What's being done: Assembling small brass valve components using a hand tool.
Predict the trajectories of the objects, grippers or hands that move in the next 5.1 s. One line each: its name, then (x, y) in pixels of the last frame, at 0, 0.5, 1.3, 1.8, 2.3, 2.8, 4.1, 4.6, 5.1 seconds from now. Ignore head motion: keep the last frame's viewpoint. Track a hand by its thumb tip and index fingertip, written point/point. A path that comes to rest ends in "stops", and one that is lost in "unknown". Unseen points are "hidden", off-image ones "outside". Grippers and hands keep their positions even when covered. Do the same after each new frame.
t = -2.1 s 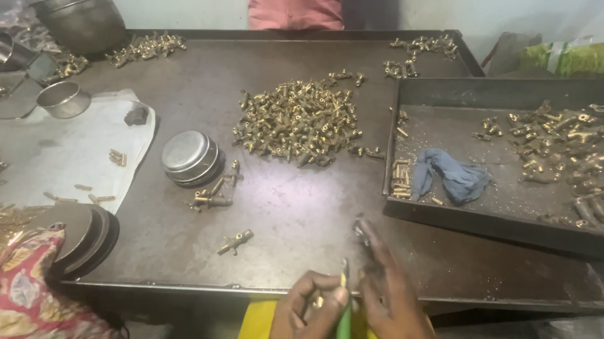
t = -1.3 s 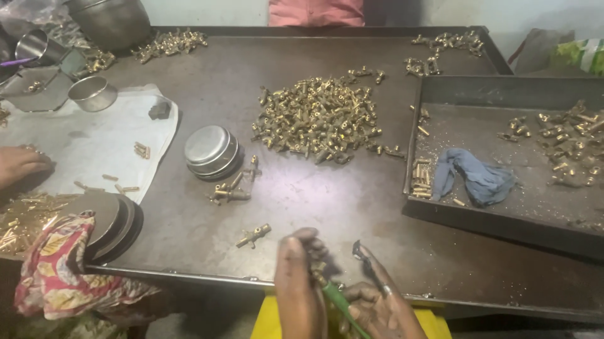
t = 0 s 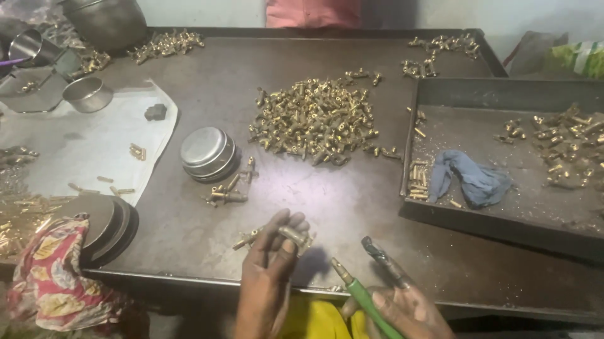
green-handled hand tool: (366, 301) (376, 294) (403, 260) (403, 253) (388, 263) (377, 269) (352, 314) (371, 324) (369, 327)
brass valve body: (296, 237) (333, 269) (97, 177) hidden hidden hidden hidden hidden hidden
brass valve body: hidden hidden hidden hidden (325, 222) (338, 243) (327, 302) (336, 317) (333, 319)
left hand: (291, 241)/(286, 214) (330, 271)/(331, 249) (124, 159)/(130, 156) (283, 141)/(286, 137) (317, 224)/(322, 213) (340, 263)/(333, 238) (347, 288)/(351, 276) (367, 304)/(371, 309) (365, 313)/(366, 309)
right hand: (377, 297)/(372, 251) (366, 297)/(386, 244) (405, 265)/(420, 215) (396, 258)/(411, 213) (387, 265)/(397, 226) (378, 274)/(385, 230) (363, 303)/(377, 238) (360, 291)/(382, 244) (384, 273)/(346, 236)

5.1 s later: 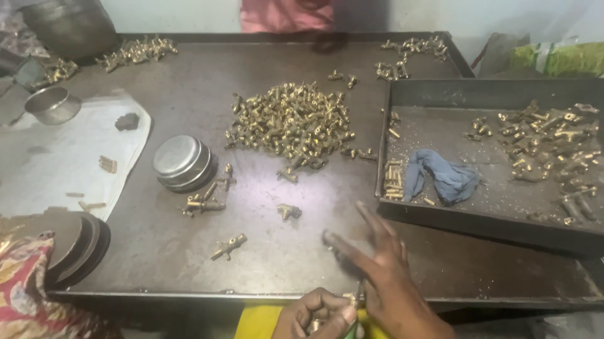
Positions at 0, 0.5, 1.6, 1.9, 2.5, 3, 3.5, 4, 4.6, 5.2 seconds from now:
green-handled hand tool: (352, 330) (341, 300) (354, 289) (345, 306) (347, 294) (350, 301) (373, 273) (378, 263) (370, 275) (377, 285)
brass valve body: (316, 324) (296, 288) (317, 260) (316, 273) (294, 253) (311, 277) (75, 194) (34, 192) stops
brass valve body: (289, 212) (289, 212) (289, 212) (289, 212) (289, 212) (289, 212) (289, 212) (300, 218) (330, 251) (291, 249)
left hand: (347, 316)/(348, 312) (326, 272)/(316, 265) (313, 266)/(312, 238) (311, 271)/(315, 251) (287, 254)/(283, 228) (309, 278)/(310, 255) (103, 214)/(97, 198) (296, 219)/(302, 205) (329, 267)/(341, 246) (294, 253)/(292, 230)
right hand: (365, 274)/(326, 240) (345, 303)/(364, 249) (348, 292)/(363, 242) (353, 298)/(333, 274) (355, 296)/(361, 251) (341, 303)/(356, 253) (376, 281)/(386, 235) (373, 270)/(388, 226) (360, 275)/(374, 221) (364, 290)/(382, 234)

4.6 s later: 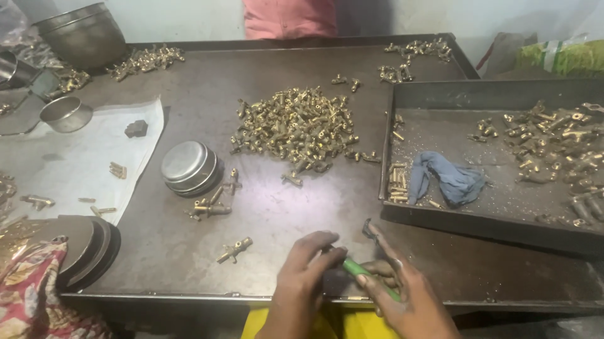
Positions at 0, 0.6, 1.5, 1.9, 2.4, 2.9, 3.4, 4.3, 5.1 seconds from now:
green-handled hand tool: (368, 278) (376, 288) (355, 295) (370, 296) (353, 293) (382, 269) (394, 258) (393, 260) (373, 280)
brass valve body: (327, 254) (288, 253) (313, 268) (316, 266) (308, 267) (287, 245) hidden hidden (269, 219)
brass valve body: hidden hidden hidden hidden hidden hidden hidden (308, 189) (325, 269)
left hand: (327, 270)/(338, 249) (293, 257)/(290, 235) (310, 265)/(307, 241) (300, 261)/(306, 247) (304, 262)/(302, 244) (268, 225)/(287, 222) (282, 208)/(274, 209) (314, 191)/(309, 183) (319, 262)/(324, 253)
right hand: (358, 279)/(372, 224) (363, 293)/(380, 237) (351, 296)/(359, 232) (366, 292)/(378, 236) (361, 300)/(372, 249) (393, 280)/(404, 234) (389, 261)/(399, 217) (391, 261)/(400, 219) (368, 288)/(368, 233)

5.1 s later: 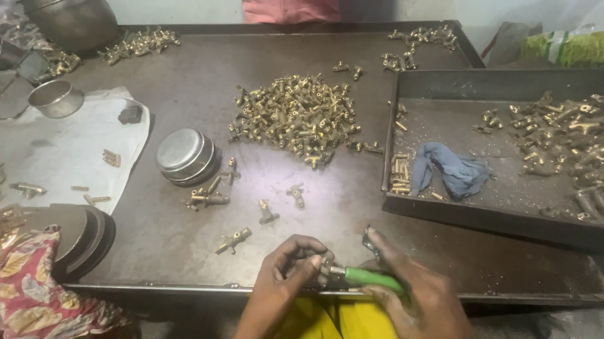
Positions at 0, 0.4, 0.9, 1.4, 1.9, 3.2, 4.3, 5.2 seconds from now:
green-handled hand tool: (372, 279) (353, 275) (347, 278) (358, 288) (358, 316) (355, 316) (339, 297) (349, 293)
brass valve body: (323, 266) (326, 272) (309, 266) (304, 281) (311, 307) hidden (294, 282) (314, 265)
left hand: (317, 260)/(322, 250) (327, 264)/(324, 251) (322, 262)/(311, 240) (314, 286)/(317, 260) (344, 292)/(336, 276) (347, 299)/(357, 298) (319, 265)/(315, 258) (303, 253)/(305, 231)
right hand: (367, 286)/(368, 230) (362, 288)/(351, 244) (357, 283)/(345, 248) (363, 293)/(378, 240) (358, 298)/(353, 259) (330, 305)/(345, 244) (346, 297)/(365, 244) (363, 296)/(361, 247)

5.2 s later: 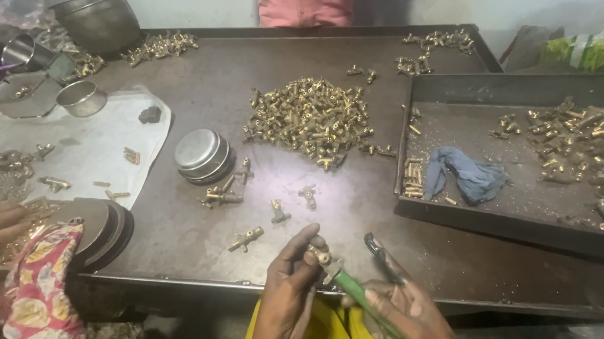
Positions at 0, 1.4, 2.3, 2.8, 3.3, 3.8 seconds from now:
green-handled hand tool: (359, 294) (362, 291) (392, 262) (388, 257) (390, 258) (382, 272)
brass valve body: (326, 263) (328, 268) (105, 160) stops
brass valve body: (309, 196) (309, 196) (309, 196) (310, 193) (323, 196) (338, 245)
left hand: (314, 252)/(316, 230) (325, 267)/(325, 244) (245, 185)/(238, 176) (311, 195)/(308, 198) (318, 199)/(319, 199) (320, 249)/(321, 231)
right hand: (373, 297)/(371, 248) (370, 294)/(381, 243) (398, 269)/(415, 223) (395, 266)/(412, 223) (397, 271)/(413, 229) (381, 278)/(399, 231)

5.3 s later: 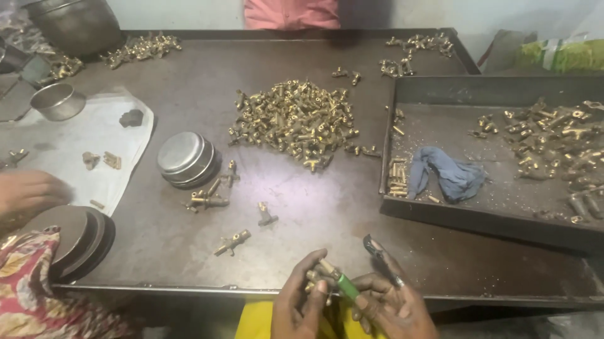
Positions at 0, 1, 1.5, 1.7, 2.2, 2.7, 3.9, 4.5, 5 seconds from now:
green-handled hand tool: (351, 290) (361, 326) (361, 329) (344, 312) (339, 300) (340, 295) (352, 296) (361, 300) (357, 282)
brass valve body: (318, 282) hidden hidden (316, 300) (292, 271) (311, 272) (285, 245) (320, 276) (224, 244)
left hand: (322, 285)/(323, 252) (356, 307)/(362, 312) (354, 312)/(358, 318) (337, 291)/(340, 290) (274, 239)/(291, 232) (299, 250)/(305, 239) (282, 248)/(277, 221) (318, 276)/(321, 257) (193, 260)/(213, 229)
right hand: (355, 293)/(373, 243) (372, 241)/(371, 221) (355, 262)/(333, 239) (359, 290)/(370, 239) (358, 313)/(370, 258) (344, 302)/(365, 242) (362, 297)/(365, 257) (355, 298)/(368, 253) (366, 289)/(369, 252)

